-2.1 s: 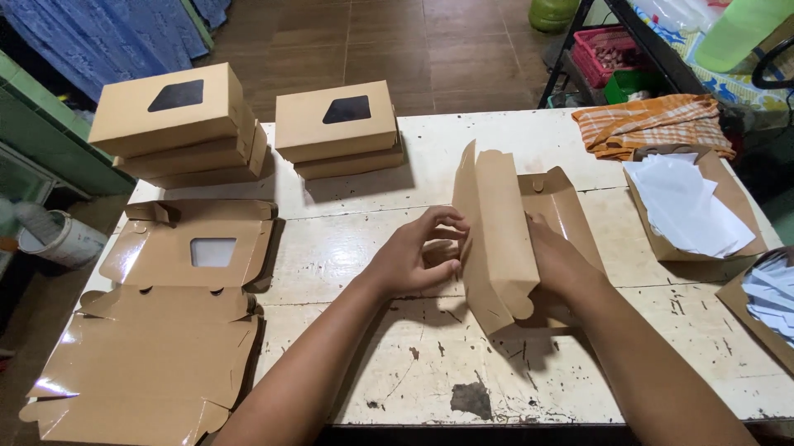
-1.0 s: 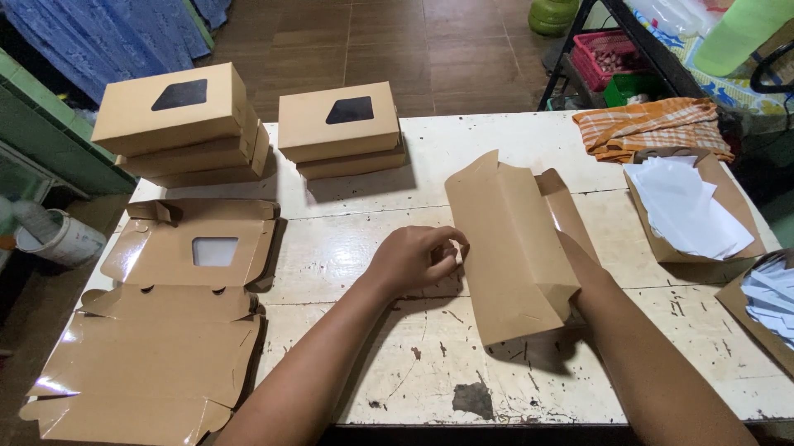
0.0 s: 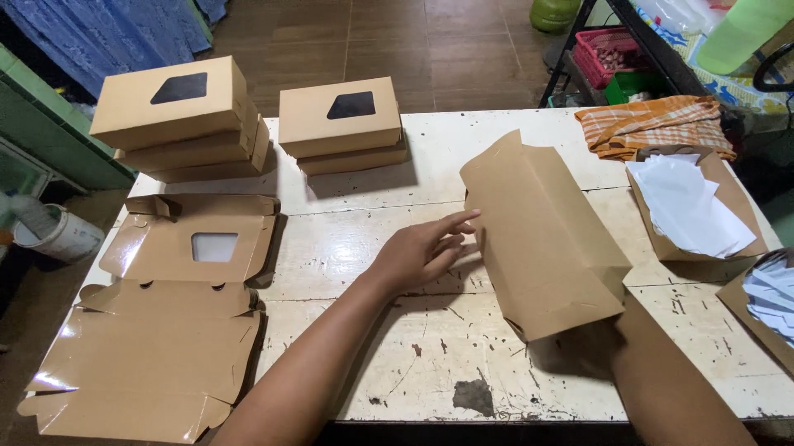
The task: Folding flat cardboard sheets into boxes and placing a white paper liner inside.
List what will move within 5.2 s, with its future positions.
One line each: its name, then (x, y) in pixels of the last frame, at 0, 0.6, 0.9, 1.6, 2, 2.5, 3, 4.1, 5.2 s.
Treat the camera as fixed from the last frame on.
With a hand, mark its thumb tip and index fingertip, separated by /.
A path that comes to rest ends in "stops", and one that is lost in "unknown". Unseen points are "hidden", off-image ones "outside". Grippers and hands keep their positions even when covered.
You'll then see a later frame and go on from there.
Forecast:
brown cardboard box blank with window: (543, 238) (495, 283) (484, 318) (489, 307) (452, 291) (426, 271) (415, 271) (417, 285) (424, 279)
left hand: (451, 254)/(477, 211) (375, 187)/(398, 174) (453, 243)/(461, 218) (434, 259)/(411, 232) (479, 325)/(472, 254) (470, 286)/(438, 233) (465, 214)/(466, 163) (484, 221)/(488, 210) (487, 226)/(492, 219)
right hand: (492, 266)/(483, 219) (477, 309)/(478, 286) (470, 315)/(469, 301) (505, 265)/(506, 248) (503, 240)/(498, 219) (518, 223)/(520, 224) (508, 210)/(500, 202) (527, 193)/(500, 198) (499, 211)/(494, 219)

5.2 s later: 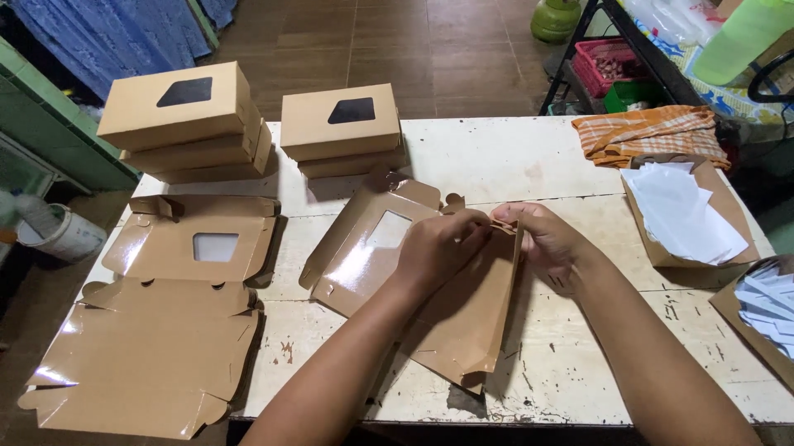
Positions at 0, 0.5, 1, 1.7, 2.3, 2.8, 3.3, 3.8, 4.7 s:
brown cardboard box blank with window: (419, 279) (420, 280) (423, 280) (403, 266) (404, 267) (404, 267) (404, 268) (415, 261) (410, 239)
left hand: (481, 228)/(486, 221) (487, 239)/(493, 234) (488, 239)/(494, 235) (466, 225)/(466, 222) (467, 225)/(465, 220) (478, 226)/(475, 218) (467, 220)/(466, 218) (506, 278)/(510, 261) (478, 250)/(484, 250)
right hand: (493, 213)/(488, 221) (495, 229)/(491, 227) (502, 233)/(501, 221) (495, 209)/(470, 203) (490, 212)/(465, 209) (490, 218)/(462, 200) (484, 212)/(482, 204) (499, 202)/(495, 199) (507, 220)/(489, 222)

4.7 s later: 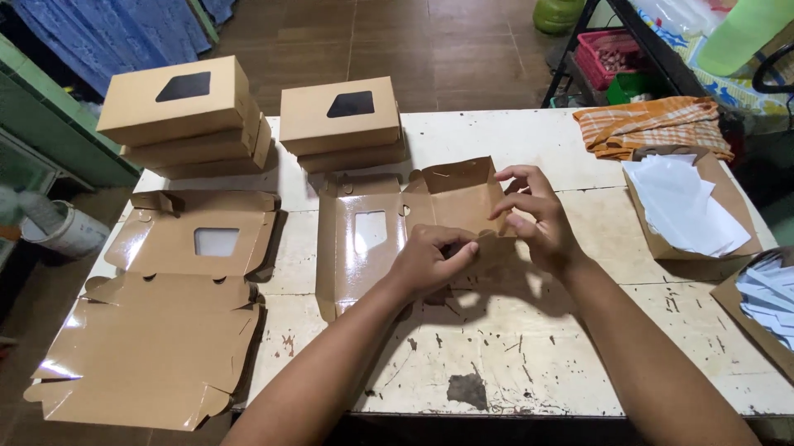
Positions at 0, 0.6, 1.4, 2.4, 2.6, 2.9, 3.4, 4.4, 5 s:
brown cardboard box blank with window: (409, 233) (405, 225) (406, 229) (407, 226) (406, 226) (405, 226) (406, 227) (411, 232) (393, 178)
left hand: (478, 244)/(484, 243) (459, 222)/(466, 222) (472, 233)/(474, 237) (469, 229)/(473, 228) (471, 230)/(473, 225) (469, 231)/(471, 224) (471, 230)/(474, 222) (517, 299)/(541, 301) (462, 291)/(458, 287)
right hand: (506, 213)/(489, 216) (517, 208)/(517, 217) (476, 236)/(505, 231) (477, 227)/(476, 202) (480, 219)/(476, 198) (482, 215)/(481, 184) (484, 222)/(466, 195) (518, 236)/(505, 237) (510, 217)/(526, 216)

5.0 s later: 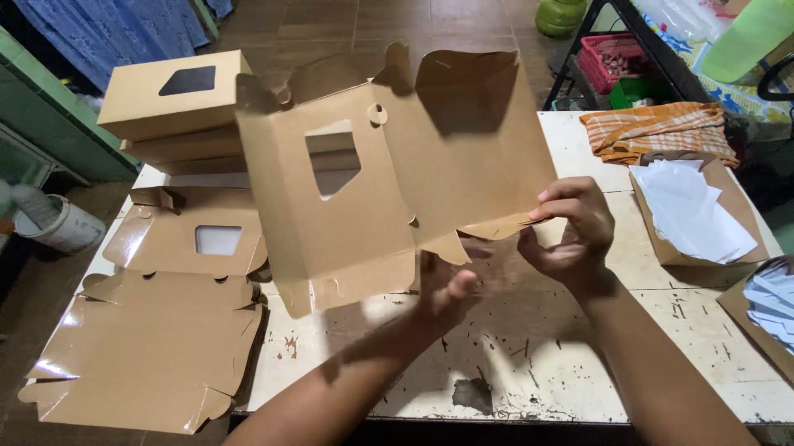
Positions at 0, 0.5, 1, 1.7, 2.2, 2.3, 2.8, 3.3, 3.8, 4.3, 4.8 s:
brown cardboard box blank with window: (397, 180) (381, 173) (421, 160) (543, 188) (529, 209) (531, 209) (531, 209) (530, 210) (525, 200) (517, 180) (494, 157)
left hand: (464, 294)/(461, 290) (410, 227)/(430, 229) (407, 213)/(438, 198) (471, 225)/(479, 184) (472, 223)/(471, 184) (477, 228)/(473, 185) (470, 216)/(470, 180) (464, 215)/(464, 179) (460, 210)/(458, 189) (456, 209)/(463, 210) (442, 200)/(446, 236)
right hand: (517, 221)/(533, 220) (465, 246)/(478, 248) (463, 258)/(460, 263) (475, 229)/(479, 224) (477, 227)/(480, 220) (482, 226)/(484, 219) (503, 249)/(502, 242) (481, 231)/(478, 222) (469, 224)/(465, 211) (483, 223)/(473, 214) (474, 222)/(464, 213)

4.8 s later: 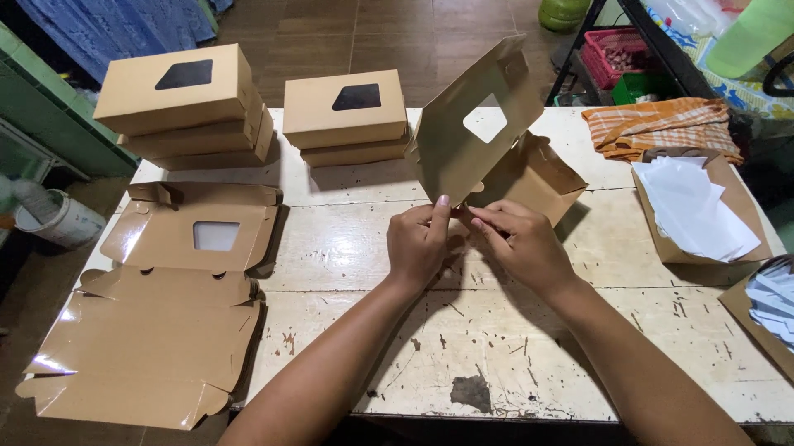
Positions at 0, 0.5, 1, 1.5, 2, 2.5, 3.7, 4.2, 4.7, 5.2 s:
brown cardboard box blank with window: (496, 155) (502, 155) (500, 154) (479, 169) (471, 171) (468, 180) (427, 191) stops
left hand: (443, 198)/(447, 235) (449, 201)/(446, 242) (456, 201)/(453, 234) (407, 182)/(434, 194) (391, 170)/(415, 183) (391, 170)/(389, 158) (486, 247)/(476, 238) (483, 247)/(477, 239) (483, 246)/(476, 239) (491, 244)/(474, 246)
right hand: (475, 220)/(466, 211) (481, 217)/(474, 212) (473, 222)/(473, 221) (533, 177)/(547, 155) (543, 166)/(522, 180) (530, 196)/(518, 202) (485, 226)/(480, 227) (485, 234)/(476, 218) (483, 229)/(487, 220) (483, 230)/(476, 213)

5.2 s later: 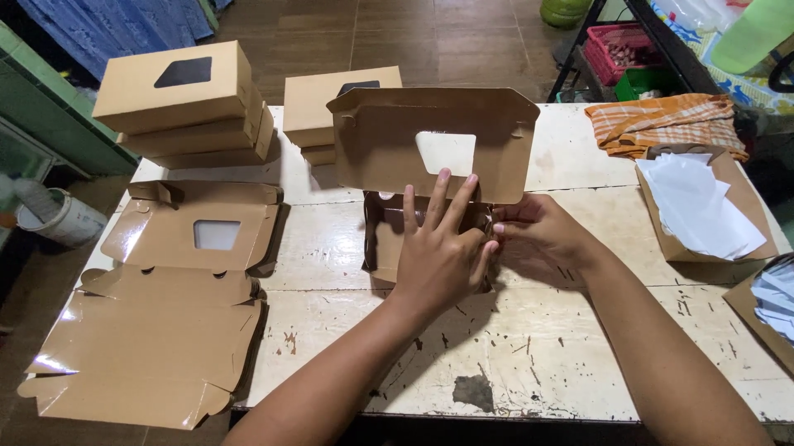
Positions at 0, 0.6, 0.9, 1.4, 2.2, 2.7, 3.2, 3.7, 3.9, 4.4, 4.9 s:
brown cardboard box blank with window: (432, 188) (433, 187) (437, 188) (441, 189) (480, 227) (481, 212) (437, 220) (416, 212) (413, 211) (414, 212) (407, 216)
left hand: (493, 243)/(476, 245) (498, 245)/(479, 246) (491, 242)/(477, 236) (490, 244)/(476, 243) (380, 182)/(394, 150) (474, 226)/(491, 215) (504, 255)/(480, 222) (479, 221)/(471, 219) (480, 222)/(474, 218) (479, 221)/(478, 218) (480, 224)/(482, 220)
right hand: (484, 229)/(478, 212) (485, 227)/(479, 219) (490, 226)/(477, 213) (488, 221)/(482, 203) (546, 173)/(527, 178) (566, 188)/(579, 164) (512, 209)/(530, 206) (498, 219)/(504, 218) (497, 215)/(503, 215) (486, 225)/(499, 218) (483, 228)/(493, 221)

